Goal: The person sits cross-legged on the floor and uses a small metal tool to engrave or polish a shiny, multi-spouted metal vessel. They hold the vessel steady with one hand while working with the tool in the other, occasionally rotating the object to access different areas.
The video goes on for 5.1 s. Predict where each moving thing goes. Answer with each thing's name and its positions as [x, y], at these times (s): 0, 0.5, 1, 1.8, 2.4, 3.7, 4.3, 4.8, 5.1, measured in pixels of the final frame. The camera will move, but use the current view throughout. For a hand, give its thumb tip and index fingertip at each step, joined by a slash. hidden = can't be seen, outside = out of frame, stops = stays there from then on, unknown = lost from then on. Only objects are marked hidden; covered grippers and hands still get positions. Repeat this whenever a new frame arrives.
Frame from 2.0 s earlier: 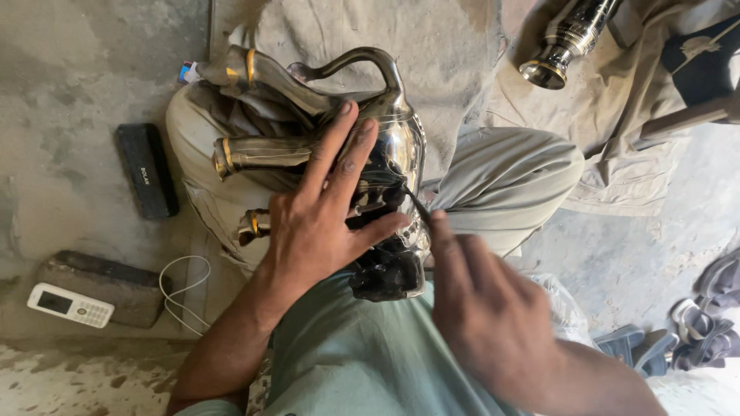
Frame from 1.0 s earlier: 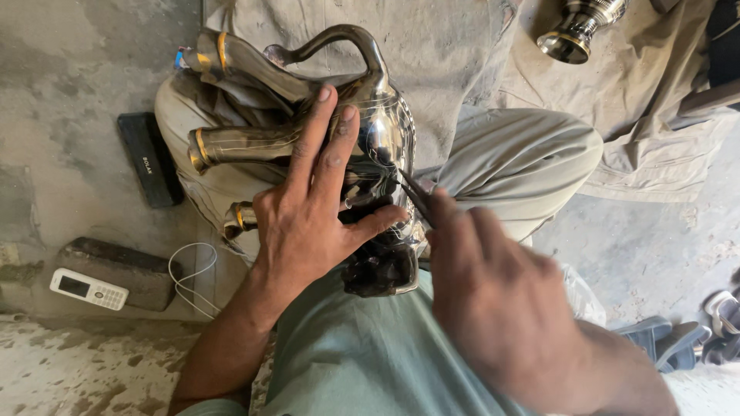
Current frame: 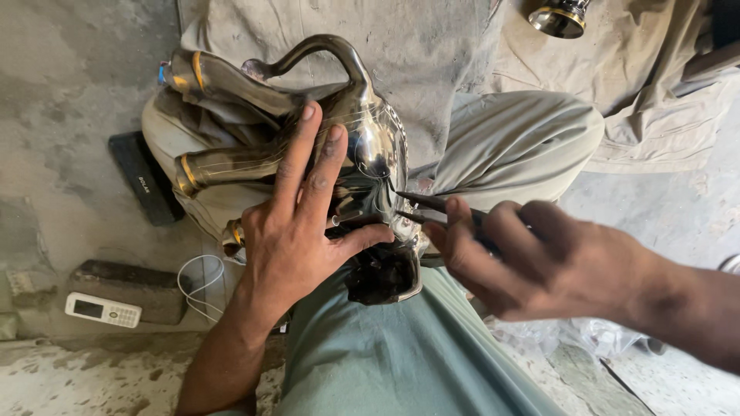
dark metal divider compass: [451, 216] [419, 202] [446, 212] [407, 194] [448, 266] [426, 256] [428, 240] [445, 242] [417, 242]
thin metal engraving chisel: [340, 218] [334, 224] [336, 227] [329, 223] hidden [324, 262] hidden hidden hidden
left hand: [397, 235]/[336, 128] [391, 237]/[335, 128] [384, 250]/[339, 133] [383, 246]/[332, 127] [390, 238]/[338, 189] [378, 249]/[300, 192] [380, 249]/[305, 192] stops
right hand: [467, 220]/[432, 207] [449, 219]/[409, 197] [439, 232]/[425, 181] [445, 224]/[411, 175] [441, 284]/[449, 242] [434, 271]/[410, 257] [460, 252]/[416, 243] [435, 262]/[439, 221] [423, 275]/[434, 232]

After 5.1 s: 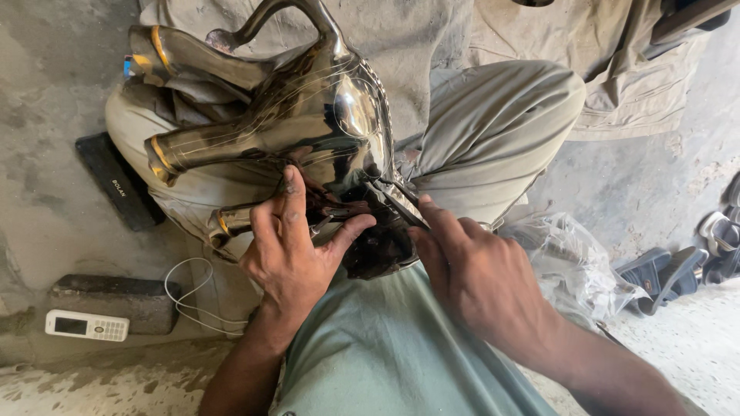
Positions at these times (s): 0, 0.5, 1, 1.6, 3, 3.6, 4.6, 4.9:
shiny metal elephant figurine: [332, 136] [330, 136] [331, 136] [326, 136] [368, 130] [354, 151] [384, 128] [391, 124]
dark metal divider compass: [407, 208] [430, 219] [424, 208] [499, 188] [571, 156] [528, 34] [567, 92] [644, 145]
left hand: [372, 218]/[288, 167] [374, 219]/[293, 163] [372, 217]/[291, 163] [229, 218]/[212, 197] [257, 211]/[271, 194] [253, 240]/[263, 215] [281, 218]/[284, 203] [294, 217]/[266, 204]
right hand: [416, 240]/[423, 197] [425, 247]/[406, 200] [430, 228]/[398, 196] [466, 204]/[496, 173] [550, 178]/[589, 149] outside/[608, 2] [704, 100]/[594, 109] [673, 169]/[641, 141]

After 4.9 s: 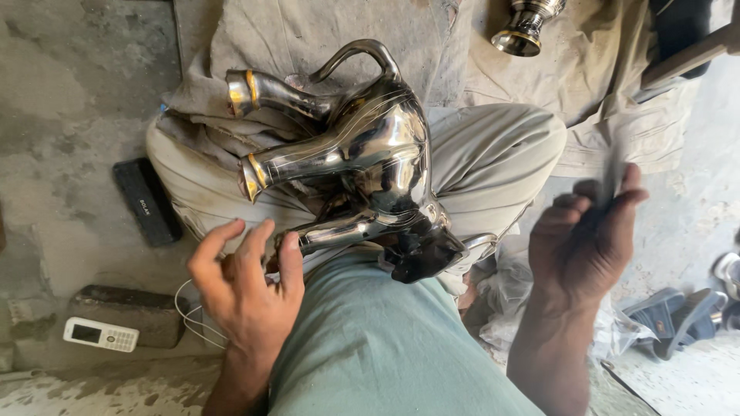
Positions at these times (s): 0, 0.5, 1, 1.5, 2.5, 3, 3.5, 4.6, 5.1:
dark metal divider compass: [610, 179] [472, 221] [452, 218] [438, 213] [390, 215] [449, 206] [409, 215] [445, 204] [456, 198]
left hand: [291, 235]/[267, 222] [408, 205]/[357, 133] [411, 202]/[358, 130] [408, 202]/[362, 129] [348, 192]/[361, 128] [352, 189]/[366, 129] [357, 192]/[364, 126] [417, 204]/[366, 135] [396, 219]/[366, 134]
right hand: [638, 201]/[607, 175] [462, 239]/[476, 197] [449, 239]/[442, 192] [441, 240]/[435, 197] [398, 258]/[382, 215] [478, 236]/[472, 216] [453, 235]/[389, 214] [471, 234]/[454, 200] [495, 214]/[433, 203]

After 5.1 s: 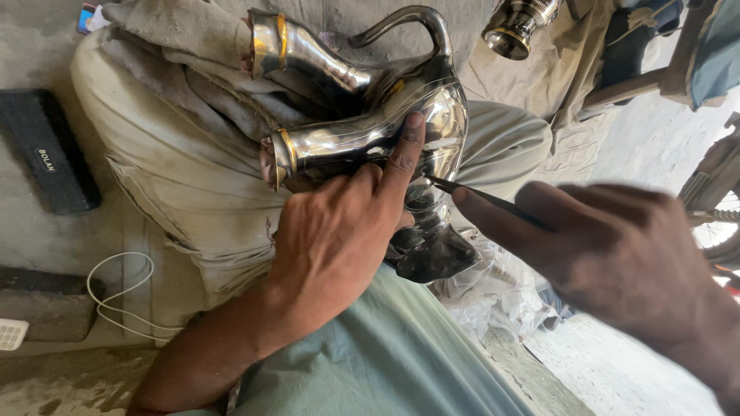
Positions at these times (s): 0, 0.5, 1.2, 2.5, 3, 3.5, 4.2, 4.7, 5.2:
shiny metal elephant figurine: [421, 144] [421, 139] [411, 143] [417, 147] [412, 150] [408, 148] [405, 155] [408, 161] [403, 154]
dark metal divider compass: [486, 201] [489, 195] [479, 196] [447, 240] [440, 245] [411, 267] [404, 268] stops
thin metal engraving chisel: hidden hidden hidden [394, 215] [388, 218] [323, 262] [310, 276] [350, 266] [349, 254]
left hand: [412, 214]/[408, 118] [409, 212]/[414, 117] [399, 210]/[398, 117] [412, 224]/[376, 182] [403, 226]/[371, 185] [357, 253]/[324, 207] [338, 253]/[334, 208] [367, 248]/[343, 207] [370, 239]/[339, 204]
right hand: [522, 221]/[464, 203] [519, 221]/[467, 181] [469, 201]/[494, 220] [437, 277]/[460, 245] [434, 279]/[457, 248] [413, 301]/[432, 263] [396, 296]/[416, 260] [390, 293]/[416, 263] [388, 293]/[418, 261]

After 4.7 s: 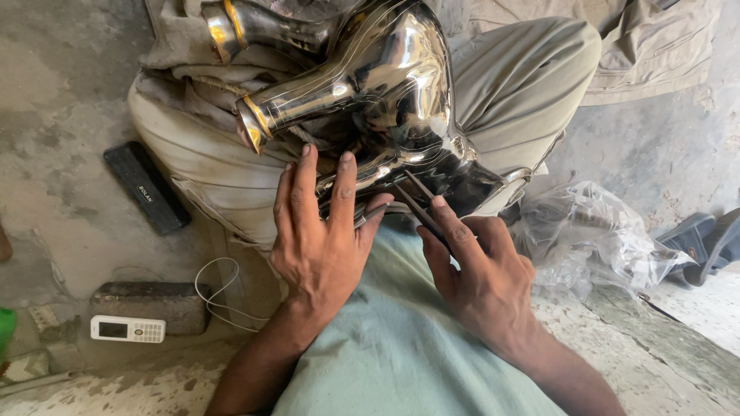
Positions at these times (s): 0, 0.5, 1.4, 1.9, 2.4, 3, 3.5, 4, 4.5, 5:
shiny metal elephant figurine: [400, 90] [399, 87] [401, 100] [399, 102] [396, 92] [395, 61] [392, 47] [384, 28] [377, 27] [380, 33]
dark metal divider compass: [425, 209] [427, 208] [414, 212] [398, 211] [422, 199] [557, 82] [503, 37] [448, 40] [443, 37] [450, 50]
thin metal engraving chisel: [370, 214] [371, 204] [364, 209] [363, 211] [341, 220] [334, 132] [327, 38] [332, 45] [341, 46] [348, 51]
left hand: [387, 195]/[345, 154] [391, 187]/[346, 155] [387, 193]/[348, 158] [377, 190]/[330, 164] [358, 210]/[310, 161] [333, 91]/[341, 19] [397, 59]/[335, 17] [391, 44]/[331, 10] [394, 51]/[330, 10] [393, 77]/[332, 15]
right hand: [426, 238]/[439, 197] [425, 239]/[442, 195] [396, 244]/[431, 207] [413, 234]/[404, 215] [453, 234]/[447, 210] [549, 104]/[573, 48] [485, 77]/[478, 3] [450, 79]/[448, 6] [463, 76]/[447, 9] [483, 89]/[473, 42]

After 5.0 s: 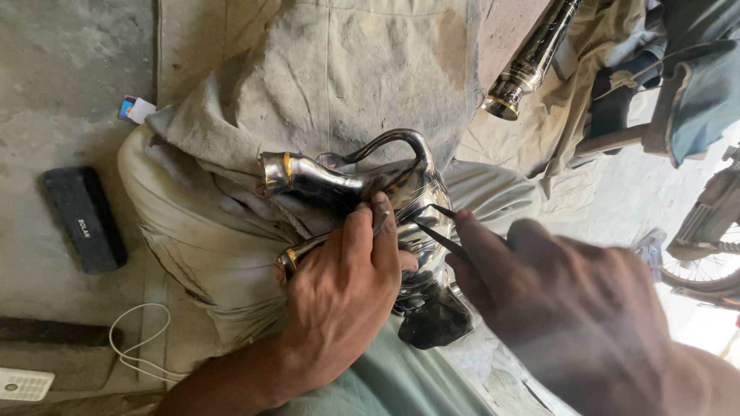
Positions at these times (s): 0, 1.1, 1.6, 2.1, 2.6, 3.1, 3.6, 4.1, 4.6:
shiny metal elephant figurine: [409, 220] [388, 239] [404, 235] [408, 235] [403, 236] [402, 237] [402, 238] [394, 251] [401, 270]
dark metal divider compass: [453, 237] [442, 260] [445, 236] [512, 247] [393, 281] [392, 280] [394, 287] [365, 281] [482, 309]
thin metal engraving chisel: [379, 223] [291, 251] [280, 264] [271, 265] [273, 250] [272, 248] [273, 250] [283, 245] [235, 269]
left hand: [409, 251]/[375, 195] [338, 278]/[315, 229] [339, 281]/[315, 234] [343, 276]/[316, 229] [362, 266]/[321, 222] [363, 263]/[319, 224] [363, 263]/[321, 226] [360, 269]/[325, 226] [356, 291]/[308, 224]
right hand: [475, 286]/[469, 232] [469, 297]/[452, 269] [507, 257]/[485, 248] [503, 270]/[514, 226] [403, 323]/[412, 289] [399, 321]/[409, 292] [378, 329]/[411, 284] [380, 330]/[383, 293] [471, 297]/[490, 288]

